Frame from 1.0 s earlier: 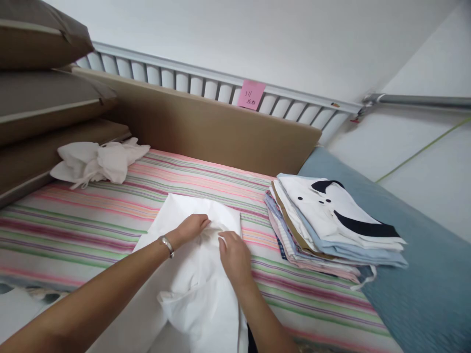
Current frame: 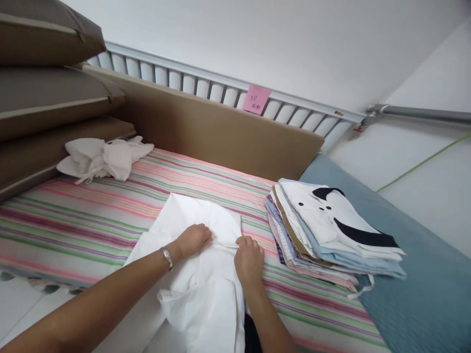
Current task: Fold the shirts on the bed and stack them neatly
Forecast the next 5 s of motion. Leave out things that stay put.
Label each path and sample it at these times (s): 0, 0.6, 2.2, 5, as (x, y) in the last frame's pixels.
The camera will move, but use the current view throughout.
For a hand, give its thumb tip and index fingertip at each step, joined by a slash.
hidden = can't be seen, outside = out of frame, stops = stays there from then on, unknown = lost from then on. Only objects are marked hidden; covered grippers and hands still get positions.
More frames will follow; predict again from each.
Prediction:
white collared shirt: (195, 275) (196, 270) (173, 339) (199, 235)
left hand: (213, 238)/(208, 243) (215, 250)/(216, 247) outside/(89, 333) (160, 214)/(156, 219)
right hand: (243, 248)/(236, 245) (239, 217)/(239, 220) outside (236, 237)/(237, 237)

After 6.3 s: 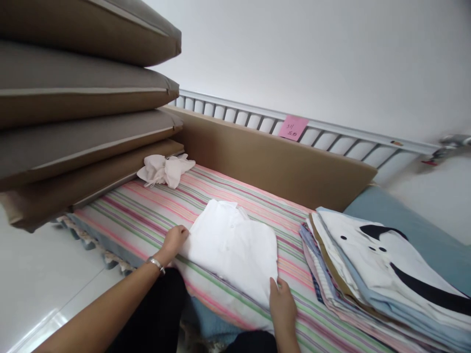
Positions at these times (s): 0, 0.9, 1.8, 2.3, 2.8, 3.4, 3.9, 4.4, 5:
white collared shirt: (232, 247) (232, 249) (226, 246) (213, 254) (216, 256) (214, 256) (218, 258) (215, 257) (215, 255)
left hand: (186, 232)/(187, 237) (190, 226)/(190, 230) (187, 232)/(183, 234) (185, 238)/(184, 240) (192, 252)/(188, 245) (192, 254)/(189, 247) (214, 268)/(217, 246) (206, 274)/(214, 256) (206, 275)/(214, 256)
right hand: (273, 278)/(276, 278) (274, 281)/(274, 280) (264, 283)/(265, 288) (216, 310)/(217, 310) (267, 252)/(264, 263) (265, 262)/(267, 259) (271, 253)/(269, 252) (260, 235)/(258, 231) (239, 250)/(231, 243)

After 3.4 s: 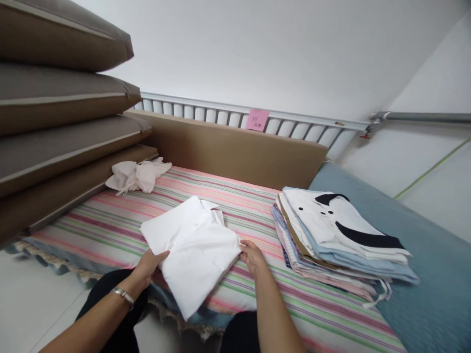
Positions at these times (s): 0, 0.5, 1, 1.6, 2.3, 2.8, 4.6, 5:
white collared shirt: (191, 249) (196, 251) (192, 250) (192, 248) (193, 247) (194, 251) (184, 252) (180, 248)
left hand: (170, 252)/(167, 246) (192, 260)/(192, 239) (185, 268)/(191, 249) (185, 269)/(191, 249) (186, 271)/(189, 249) (153, 227)/(154, 222) (143, 218)/(139, 219) (199, 299)/(203, 291)
right hand: (239, 245)/(241, 242) (244, 235)/(244, 236) (233, 222)/(233, 219) (214, 238)/(206, 234) (216, 220)/(214, 216) (230, 272)/(234, 271) (215, 298)/(213, 301) (242, 257)/(244, 242)

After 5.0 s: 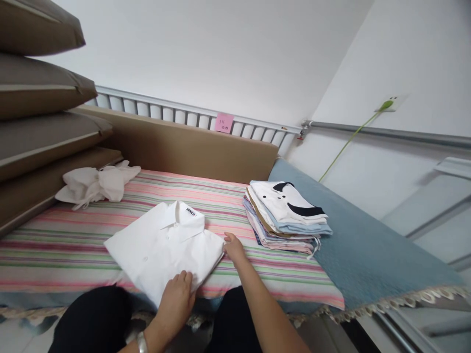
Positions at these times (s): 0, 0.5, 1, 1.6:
left hand: (191, 291)/(194, 284) (183, 289)/(186, 294) (195, 290)/(198, 288) (192, 287)/(202, 264)
right hand: (224, 246)/(224, 233) (219, 235)/(214, 228) (225, 233)/(221, 232) (199, 250)/(202, 238)

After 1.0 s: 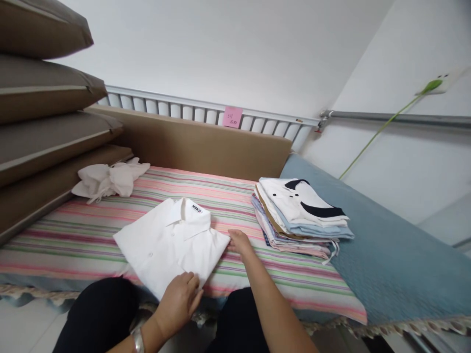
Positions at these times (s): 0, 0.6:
left hand: (198, 287)/(201, 286) (195, 284)/(205, 261)
right hand: (230, 231)/(227, 230) (203, 247)/(207, 235)

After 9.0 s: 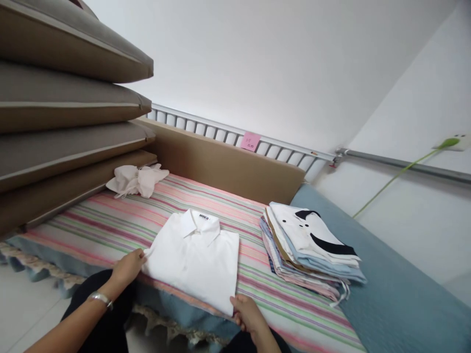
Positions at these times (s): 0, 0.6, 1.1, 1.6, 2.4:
left hand: (143, 258)/(141, 262) (173, 265)/(176, 250) stops
right hand: (228, 296)/(231, 305) (233, 238)/(235, 240) (235, 237)/(232, 239) (232, 233)/(231, 234) (232, 252)/(231, 255)

